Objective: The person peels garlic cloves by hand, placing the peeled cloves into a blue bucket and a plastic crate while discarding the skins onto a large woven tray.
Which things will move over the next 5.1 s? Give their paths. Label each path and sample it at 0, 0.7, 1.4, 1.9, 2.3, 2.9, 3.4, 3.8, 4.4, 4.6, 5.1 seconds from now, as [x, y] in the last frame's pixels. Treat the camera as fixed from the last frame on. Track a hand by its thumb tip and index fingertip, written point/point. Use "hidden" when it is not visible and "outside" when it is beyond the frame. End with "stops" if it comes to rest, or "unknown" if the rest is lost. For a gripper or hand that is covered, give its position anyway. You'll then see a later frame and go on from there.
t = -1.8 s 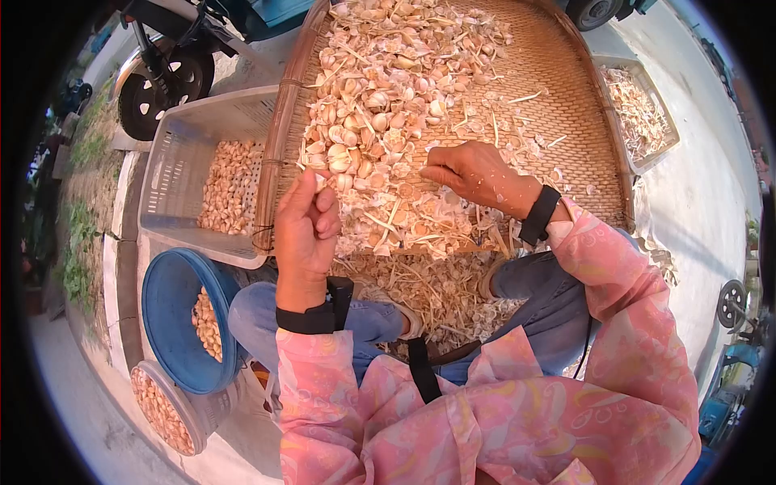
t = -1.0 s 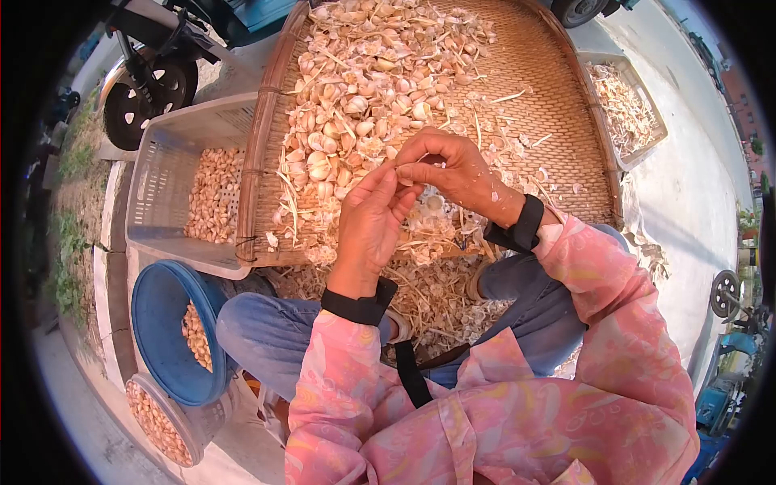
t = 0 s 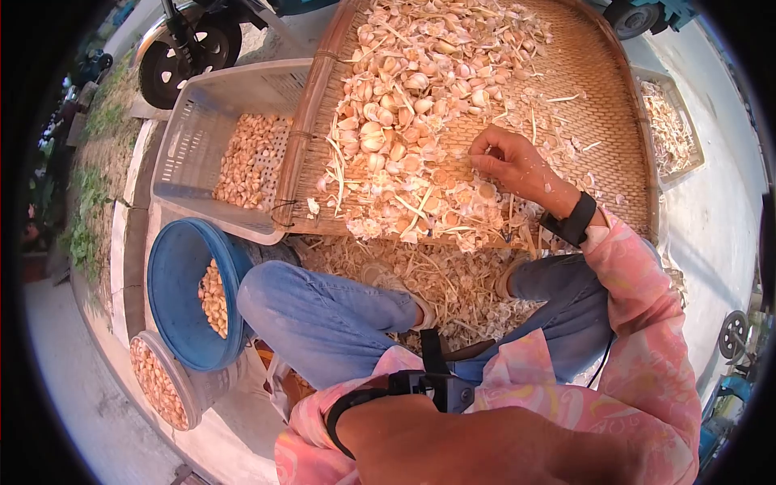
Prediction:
garlic clove: hidden hidden hidden [445, 175] [422, 169] hidden hidden hidden hidden hidden hidden
right hand: [475, 159]/[479, 158] [470, 177]/[475, 170] [465, 151]/[465, 153] [456, 179]/[454, 180] [446, 258]/[456, 239] [440, 152]/[433, 133] [502, 147]/[505, 138] [431, 140]/[418, 123] [473, 164]/[470, 141] [475, 151]/[472, 138] [464, 154]/[464, 148]

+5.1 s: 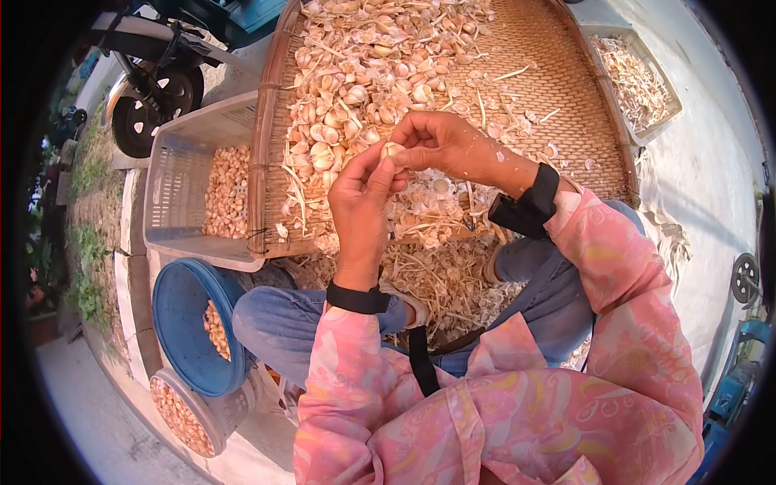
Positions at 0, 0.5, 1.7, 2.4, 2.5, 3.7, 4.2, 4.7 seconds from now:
garlic clove: [392, 152] [377, 165] [330, 242] hidden hidden hidden hidden hidden
garlic clove: hidden hidden hidden [365, 166] [384, 164] [397, 155] [384, 155] [365, 175]
left hand: [391, 161]/[386, 144] [370, 165]/[380, 153] [311, 234]/[332, 207] [312, 221]/[308, 207] [362, 184]/[355, 169] [384, 153]/[384, 154] [368, 148]/[379, 154] [345, 164]/[355, 169]
right hand: [395, 157]/[397, 151] [408, 147]/[407, 144] [396, 172]/[388, 156] [374, 176]/[359, 162] [390, 172]/[384, 156] [396, 164]/[396, 162] [394, 155]/[398, 152] [397, 146]/[401, 156]

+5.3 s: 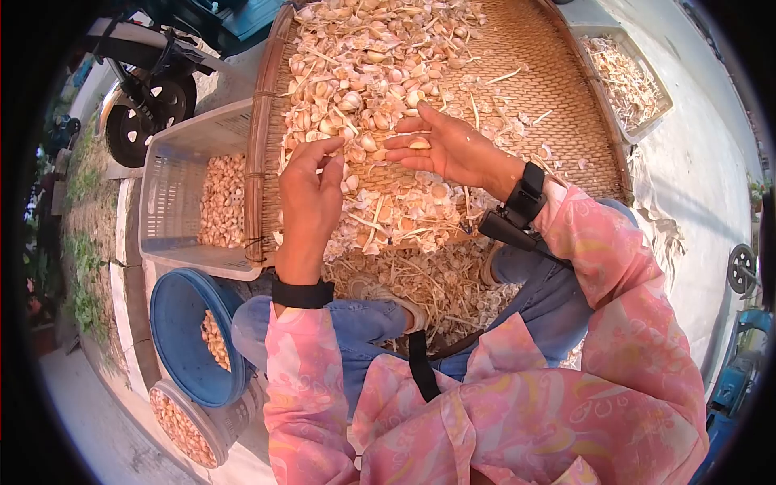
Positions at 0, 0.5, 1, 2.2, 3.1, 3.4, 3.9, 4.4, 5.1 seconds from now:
garlic clove: [418, 143] [399, 161] [385, 186] hidden hidden hidden hidden hidden hidden
left hand: [331, 161]/[330, 141] [397, 155]/[395, 155] [366, 188]/[379, 172] unknown
right hand: [423, 104]/[399, 130] [418, 110]/[411, 117] [399, 140]/[393, 146] unknown

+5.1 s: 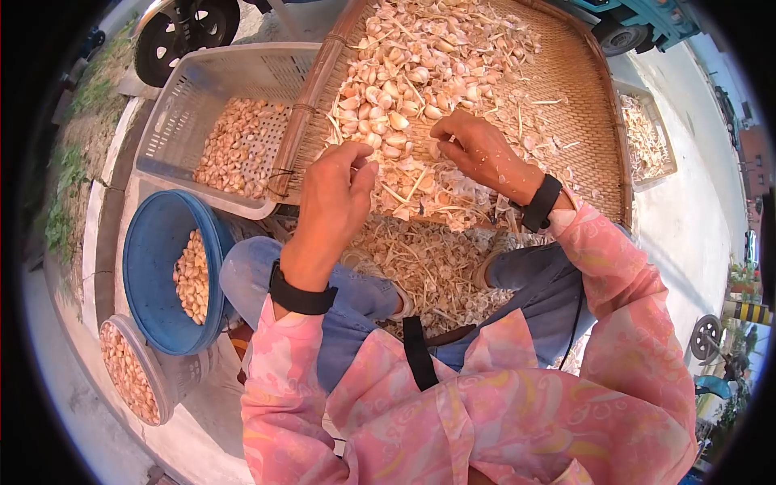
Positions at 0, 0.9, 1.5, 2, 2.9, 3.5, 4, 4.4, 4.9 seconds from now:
left hand: [369, 168]/[365, 159] [443, 153]/[440, 147] [429, 146]/[417, 132] [421, 137]/[441, 146] [423, 135]/[420, 128] [292, 109]/[287, 97] [422, 129]/[433, 136] [415, 130]/[434, 139] [351, 117]/[342, 107]
right hand: [443, 147]/[438, 138] [457, 164]/[461, 161] [455, 151]/[455, 146] [464, 152]/[464, 150] [427, 125]/[426, 135] [400, 126]/[395, 116] [432, 135]/[445, 138] [447, 129]/[457, 146] [427, 127]/[430, 116]

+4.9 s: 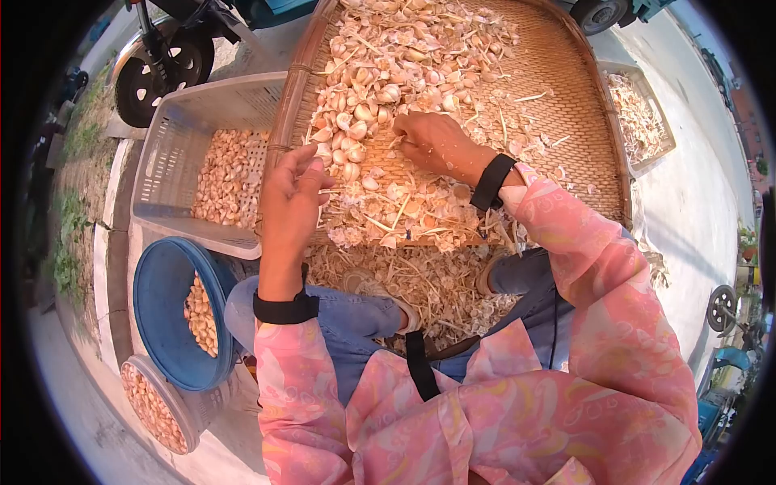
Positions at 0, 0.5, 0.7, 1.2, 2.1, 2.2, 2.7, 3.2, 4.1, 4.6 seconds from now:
garlic clove: hidden [427, 163] [441, 185] hidden hidden hidden hidden hidden hidden hidden
garlic clove: hidden hidden hidden hidden [438, 147] [439, 144] [418, 153] hidden hidden [181, 143]
left hand: [317, 160]/[310, 147] [423, 175]/[425, 164] [428, 182]/[429, 169] [409, 167]/[422, 157] [427, 155]/[419, 150] [430, 149]/[423, 145] [414, 154]/[417, 147] unknown
right hand: [403, 149]/[405, 136] [426, 169]/[435, 165] [433, 174]/[444, 172] [424, 186]/[426, 174] [443, 155]/[440, 145] [445, 153]/[441, 139] [435, 141]/[426, 128] [385, 160]/[374, 145] [425, 187]/[427, 171] [423, 168]/[420, 158]

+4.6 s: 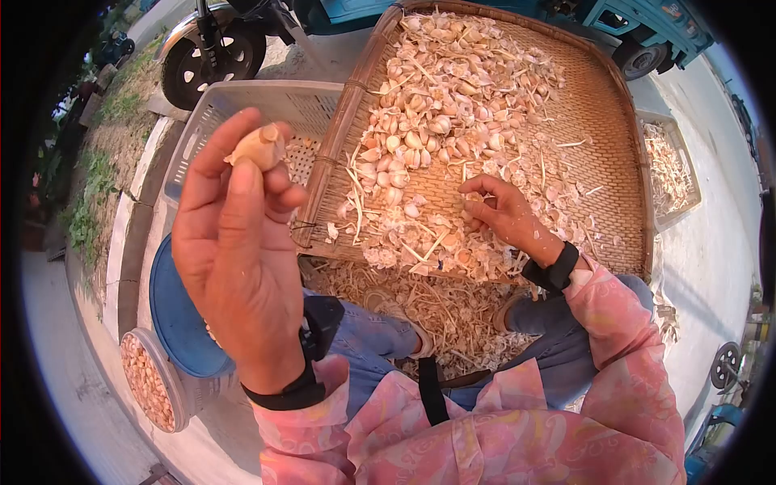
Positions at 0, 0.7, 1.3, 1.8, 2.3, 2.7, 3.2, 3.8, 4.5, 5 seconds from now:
garlic clove: hidden hidden hidden hidden [479, 206] [475, 201] [471, 195] [466, 190] hidden hidden
garlic clove: hidden hidden hidden hidden hidden hidden hidden hidden [474, 159] [498, 206]
left hand: [246, 190]/[252, 144] [475, 213]/[480, 204] [281, 170]/[278, 155] [491, 161]/[489, 157] [468, 204]/[479, 193] outside [481, 463]/[527, 430] [467, 189]/[467, 181] outside [272, 178]/[270, 159]
right hand: [466, 204]/[464, 194] [470, 203]/[480, 202] [499, 201]/[493, 169] [522, 152]/[515, 133] [494, 180]/[487, 165] [473, 173]/[470, 160] [437, 169]/[440, 165] [473, 171]/[473, 185] [471, 167]/[467, 158] [514, 219]/[496, 204]

